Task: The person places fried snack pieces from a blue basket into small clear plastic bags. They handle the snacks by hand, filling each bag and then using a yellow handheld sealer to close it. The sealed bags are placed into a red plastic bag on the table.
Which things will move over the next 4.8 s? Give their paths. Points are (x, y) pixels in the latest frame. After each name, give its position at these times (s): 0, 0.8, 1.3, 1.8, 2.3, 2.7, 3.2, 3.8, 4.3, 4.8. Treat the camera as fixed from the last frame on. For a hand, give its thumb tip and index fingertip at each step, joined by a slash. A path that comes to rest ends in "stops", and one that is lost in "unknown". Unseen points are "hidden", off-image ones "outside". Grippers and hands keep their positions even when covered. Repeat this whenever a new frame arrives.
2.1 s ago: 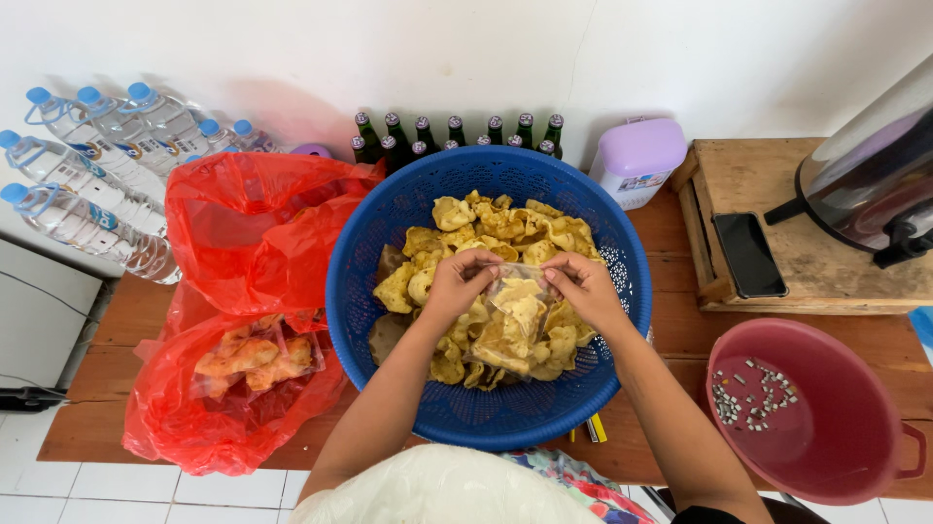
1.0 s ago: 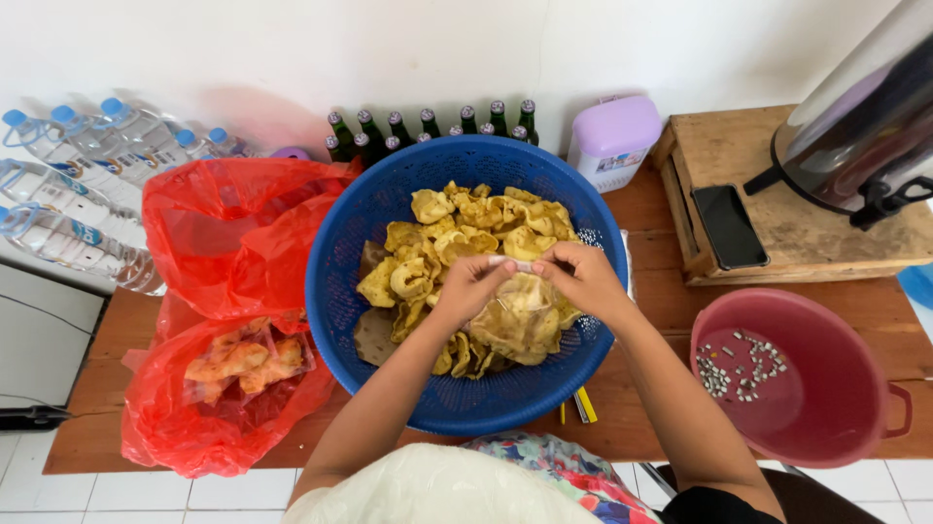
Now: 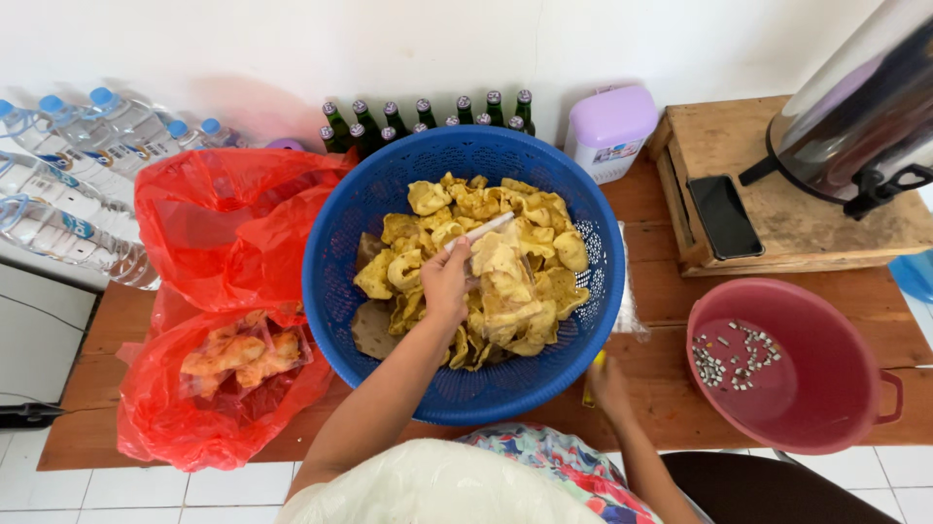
clear plastic bag filled with snacks: (503, 284) (541, 313) (545, 316) (548, 315) (549, 320) (553, 321) (550, 314) (554, 317) (553, 314) (563, 324)
yellow handheld stapler: (593, 377) (601, 271) (591, 269) (594, 267) (593, 268) (590, 266) (616, 264) (625, 261) (629, 258) (600, 271)
left hand: (463, 237)/(474, 242) (547, 300)/(552, 289) (547, 308)/(553, 294) (548, 310)/(554, 293) (551, 313)/(557, 291) (551, 311)/(558, 292) (547, 299)/(552, 286) (549, 304)/(550, 295) (542, 299)/(545, 287) (563, 311)/(554, 296)
right hand: (586, 350)/(590, 354) (615, 256)/(619, 242) (599, 248)/(602, 244) (609, 246)/(611, 242) (603, 246)/(603, 246) (600, 240)/(594, 244) (642, 235)/(622, 240) (632, 234)/(624, 243) (648, 233)/(631, 234) (617, 248)/(598, 254)

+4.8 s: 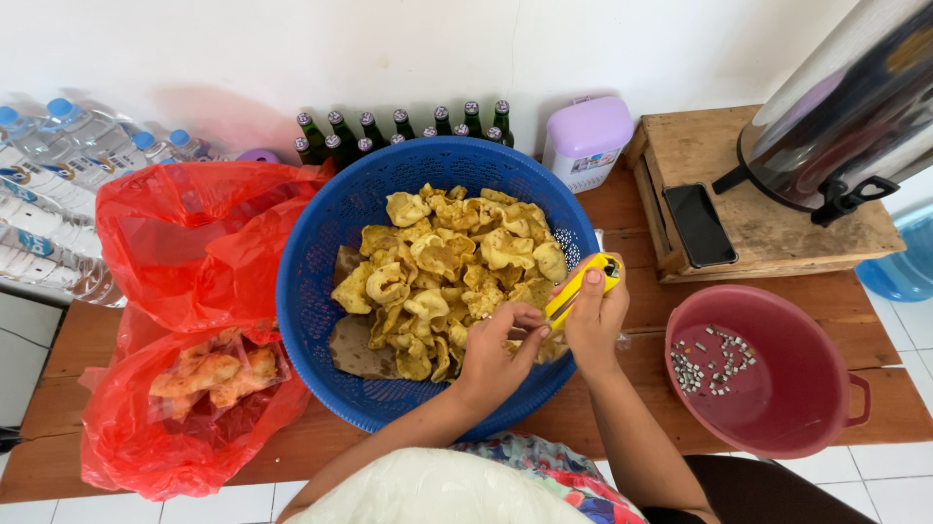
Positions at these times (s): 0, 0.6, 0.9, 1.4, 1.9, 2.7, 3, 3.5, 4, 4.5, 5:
clear plastic bag filled with snacks: (545, 342) (542, 347) (380, 313) (228, 382) (253, 375) (235, 381) stops
yellow handheld stapler: (580, 291) (592, 284) (633, 290) (594, 280) (653, 345) (582, 399) stops
small clear plastic bag: hidden hidden hidden hidden hidden hidden hidden (614, 330) (631, 346) (557, 403) (538, 394)
left hand: (545, 329)/(537, 314) (529, 328)/(528, 308) (320, 313)/(322, 312) (177, 407)/(180, 399) (216, 339)/(207, 338) (336, 317)/(323, 309) (351, 316)/(346, 311) (376, 314)/(372, 309) (462, 319)/(462, 301) (572, 346)/(562, 295) (560, 345)/(547, 296)
right hand: (597, 267)/(579, 273) (648, 279)/(598, 266) (695, 283)/(646, 268) (611, 257)/(599, 263) (699, 338)/(678, 325) (583, 355)/(594, 334) (591, 365)/(596, 345) (601, 354)/(599, 348) (663, 352)/(661, 347) (595, 349)/(594, 324) (583, 343)/(585, 333)

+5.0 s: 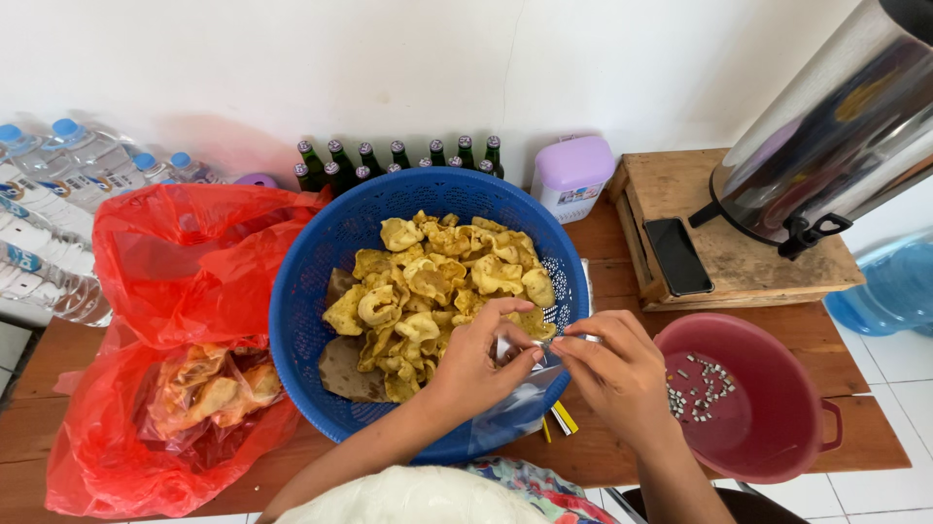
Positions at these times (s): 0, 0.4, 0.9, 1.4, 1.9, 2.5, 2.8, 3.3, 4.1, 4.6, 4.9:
small clear plastic bag: (518, 400) (522, 404) (519, 400) (508, 404) (511, 403) (508, 403) (507, 404) (505, 404) stops
left hand: (539, 354)/(528, 307) (539, 358)/(533, 309) (533, 351)/(549, 295) (540, 371)/(564, 278) (538, 371)/(563, 288) (537, 370)/(564, 290) (536, 371)/(563, 294) stops
right hand: (560, 352)/(562, 341) (553, 353)/(559, 338) (579, 339)/(573, 321) (567, 363)/(561, 365) (569, 359)/(560, 363) (570, 350)/(561, 362) (565, 361)/(558, 364) stops

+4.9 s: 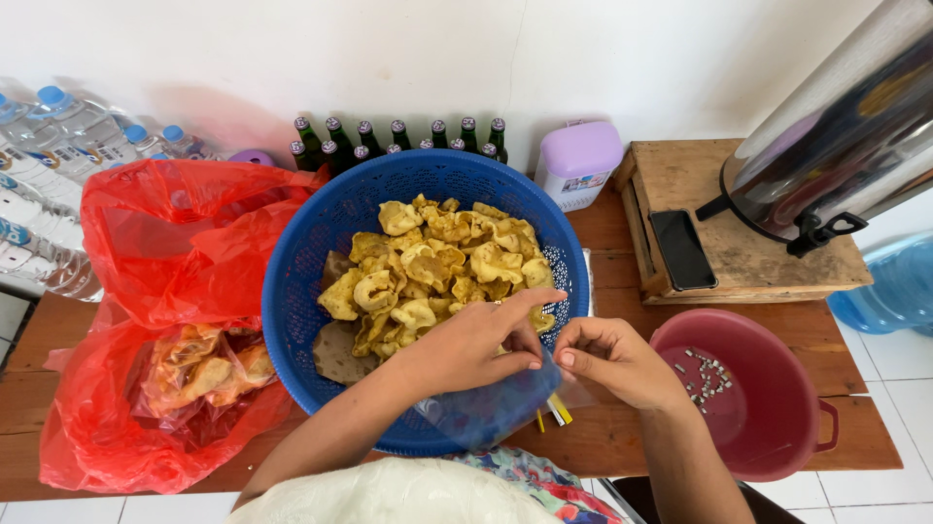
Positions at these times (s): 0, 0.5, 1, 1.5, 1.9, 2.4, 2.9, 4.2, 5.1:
small clear plastic bag: (496, 399) (531, 351) (527, 387) (531, 396) (497, 373) (467, 334) (480, 309) (362, 279) (417, 283)
large yellow fried snack piece: hidden hidden hidden hidden hidden hidden hidden (485, 250) (457, 243)
left hand: (534, 366)/(563, 292) (526, 329)/(520, 284) (534, 367)/(540, 346) (518, 365)/(518, 365) (514, 331)/(516, 334) (533, 365)/(530, 359) (400, 298)/(426, 265) (371, 295)/(372, 246) (416, 321)/(405, 253)
right hand: (562, 357)/(560, 364) (574, 330)/(570, 338) (547, 363)/(555, 354) (584, 375)/(548, 367) (536, 407)/(528, 400) (515, 394)/(514, 375) (535, 317)/(525, 304) (501, 251)/(500, 227) (453, 229)/(467, 196)

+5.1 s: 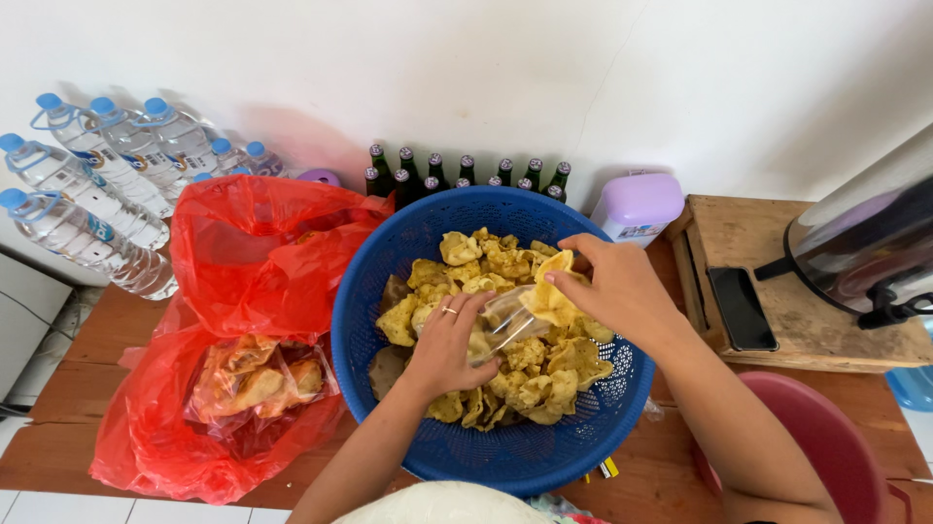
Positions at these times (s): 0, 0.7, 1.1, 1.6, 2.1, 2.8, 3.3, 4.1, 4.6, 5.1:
small clear plastic bag: (499, 323) (489, 336) (492, 410) (487, 434) (502, 446) (561, 458) (561, 448) (508, 441) (516, 422) (513, 420)
large yellow fried snack piece: (550, 290) (527, 297) (518, 344) (518, 363) (531, 381) (562, 396) (564, 392) (563, 393) (562, 362) (534, 355)
left hand: (494, 361)/(489, 293) (501, 336)/(483, 292) (484, 333)/(497, 353) (483, 367)/(485, 374) (498, 376)/(504, 355) (524, 417)/(519, 409) (530, 391)/(527, 389) (536, 365)/(541, 353) (550, 403)/(559, 350) (523, 353)/(542, 334)
right hand: (550, 276)/(561, 244) (549, 293)/(538, 261) (540, 330)/(519, 301) (539, 343)/(532, 321) (552, 356)/(534, 333) (567, 404)/(565, 398) (576, 399)/(573, 392) (571, 392)/(570, 379) (596, 360)/(583, 340) (598, 372)/(592, 346)

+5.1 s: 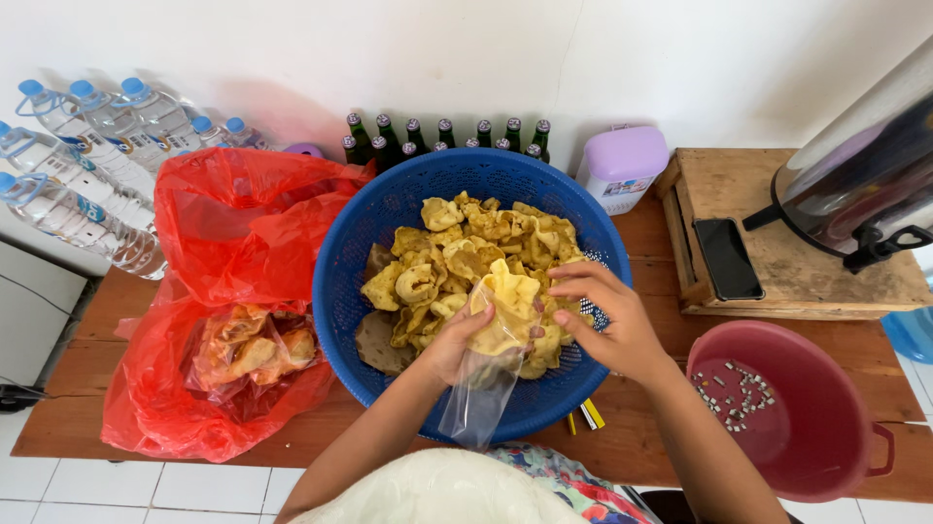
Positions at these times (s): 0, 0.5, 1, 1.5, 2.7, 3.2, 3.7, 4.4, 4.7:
small clear plastic bag: (485, 371) (494, 382) (500, 387) (504, 384) (490, 336) (494, 249) (480, 255) (444, 281) (461, 296)
large yellow fried snack piece: (504, 309) (521, 325) (524, 328) (525, 337) (488, 337) (483, 250) (470, 253) (427, 265) (447, 276)
left hand: (492, 306)/(513, 289) (512, 323)/(515, 313) (508, 334)/(502, 328) (511, 326)/(506, 324) (519, 295)/(510, 292) (438, 273)/(432, 248) (432, 270)/(451, 271) (392, 250)/(419, 232) (436, 260)/(460, 252)
right hand: (557, 316)/(550, 291) (541, 348)/(555, 332) (556, 339)/(556, 333) (560, 336)/(563, 332) (528, 334)/(518, 310) (527, 255)/(530, 248) (492, 280)/(495, 273) (489, 339)/(476, 316) (494, 319)/(488, 295)

